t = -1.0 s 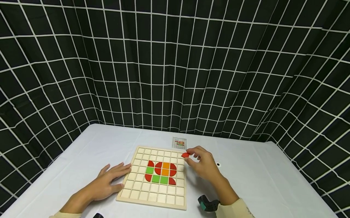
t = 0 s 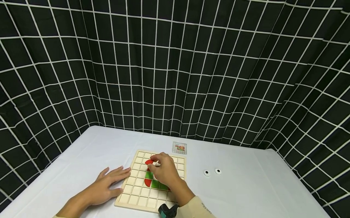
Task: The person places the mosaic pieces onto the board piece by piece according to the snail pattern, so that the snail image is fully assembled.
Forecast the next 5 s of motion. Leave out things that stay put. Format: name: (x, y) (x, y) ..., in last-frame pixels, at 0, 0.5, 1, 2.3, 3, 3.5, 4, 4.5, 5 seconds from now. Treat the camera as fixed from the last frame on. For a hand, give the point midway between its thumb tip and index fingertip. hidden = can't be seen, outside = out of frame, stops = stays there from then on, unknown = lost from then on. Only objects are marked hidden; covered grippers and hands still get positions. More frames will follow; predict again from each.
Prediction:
red quarter-circle mosaic piece: (149, 162) (145, 165) stops
right hand: (152, 162) (148, 165) (147, 166) (168, 156) (207, 153) (220, 156) (223, 163) (221, 170) (221, 171)

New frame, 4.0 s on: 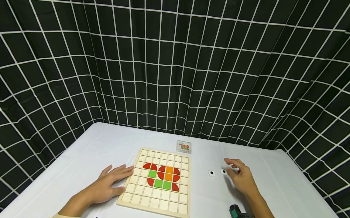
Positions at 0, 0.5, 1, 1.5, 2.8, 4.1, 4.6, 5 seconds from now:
round white eye piece: (224, 172) (224, 172) (224, 172) (224, 171) (179, 149) (157, 158) (157, 159) (155, 160)
right hand: (229, 165) (226, 171) (227, 172) (226, 172) (181, 148) (158, 158) stops

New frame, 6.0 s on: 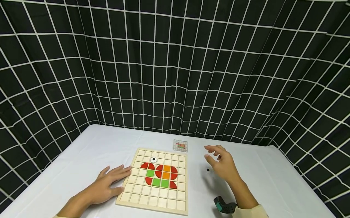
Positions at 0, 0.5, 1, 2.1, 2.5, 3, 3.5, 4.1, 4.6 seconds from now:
round white eye piece: (208, 170) (208, 170) (208, 170) (200, 159) (185, 153) (167, 151) (150, 151) (147, 157) hidden
right hand: (208, 152) (213, 162) (211, 170) (202, 160) (188, 155) (168, 153) (152, 152) (149, 158) unknown

